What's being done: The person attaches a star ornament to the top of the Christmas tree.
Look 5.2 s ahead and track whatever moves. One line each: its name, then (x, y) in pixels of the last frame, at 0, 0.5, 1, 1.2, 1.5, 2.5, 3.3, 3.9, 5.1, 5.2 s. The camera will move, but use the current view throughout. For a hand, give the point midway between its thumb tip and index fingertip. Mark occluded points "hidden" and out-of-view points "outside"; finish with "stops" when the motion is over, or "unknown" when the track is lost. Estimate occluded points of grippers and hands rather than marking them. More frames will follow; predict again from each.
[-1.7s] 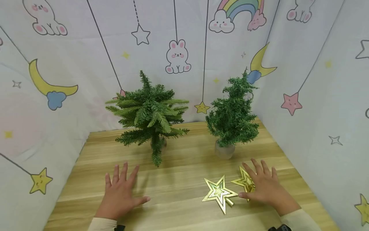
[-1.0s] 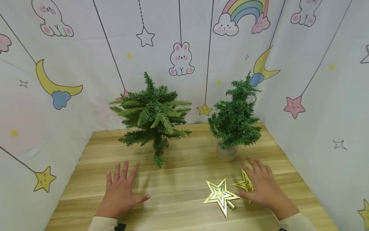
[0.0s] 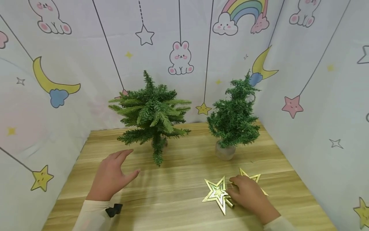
gold star tree topper: (218, 192) (218, 192) (218, 192) (218, 192) (218, 192) (217, 192) (219, 192) (218, 191) (219, 146) (220, 144)
left hand: (135, 159) (133, 134) (130, 114) (126, 110) (125, 103) (136, 94) (136, 101) stops
right hand: (224, 184) (223, 190) (222, 193) (221, 194) (220, 193) (220, 191) (222, 194) (224, 193) (226, 153) (226, 151)

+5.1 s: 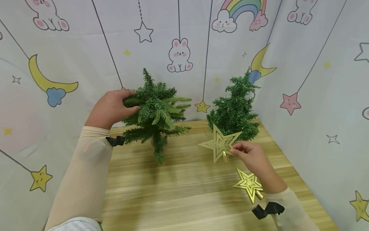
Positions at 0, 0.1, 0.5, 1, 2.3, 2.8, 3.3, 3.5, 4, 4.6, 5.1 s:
gold star tree topper: (220, 143) (220, 141) (222, 134) (224, 119) (210, 83) (191, 61) (173, 49) (165, 47) (147, 45) (145, 52) (146, 57)
right hand: (226, 150) (226, 148) (226, 141) (227, 127) (214, 95) (197, 76) (182, 65) (176, 62) (158, 61) (156, 66) (157, 71)

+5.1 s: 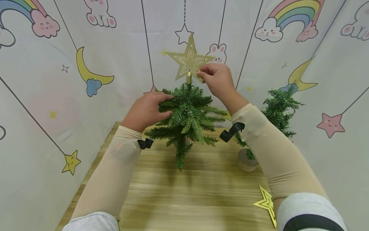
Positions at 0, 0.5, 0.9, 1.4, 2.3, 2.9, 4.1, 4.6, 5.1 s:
gold star tree topper: (190, 61) (191, 61) (191, 60) (180, 60) stops
gold star tree topper: (271, 203) (271, 203) (271, 203) (271, 203) (271, 203) (271, 203) (272, 204) (273, 203) (284, 193)
left hand: (171, 106) (171, 105) (171, 104) (169, 105) (168, 103) (178, 106) (253, 104) (264, 107) (264, 113)
right hand: (193, 74) (194, 75) (194, 75) (193, 76) (229, 85) (297, 142) (273, 202) (271, 203) (288, 196)

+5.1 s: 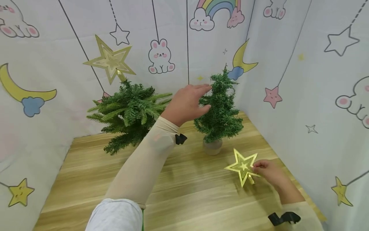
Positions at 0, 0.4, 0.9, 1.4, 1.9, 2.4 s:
gold star tree topper: (243, 166) (271, 120) (271, 62) (243, 36) (232, 39) (227, 49)
right hand: (248, 167) (274, 126) (272, 73) (245, 47) (234, 49) (230, 59)

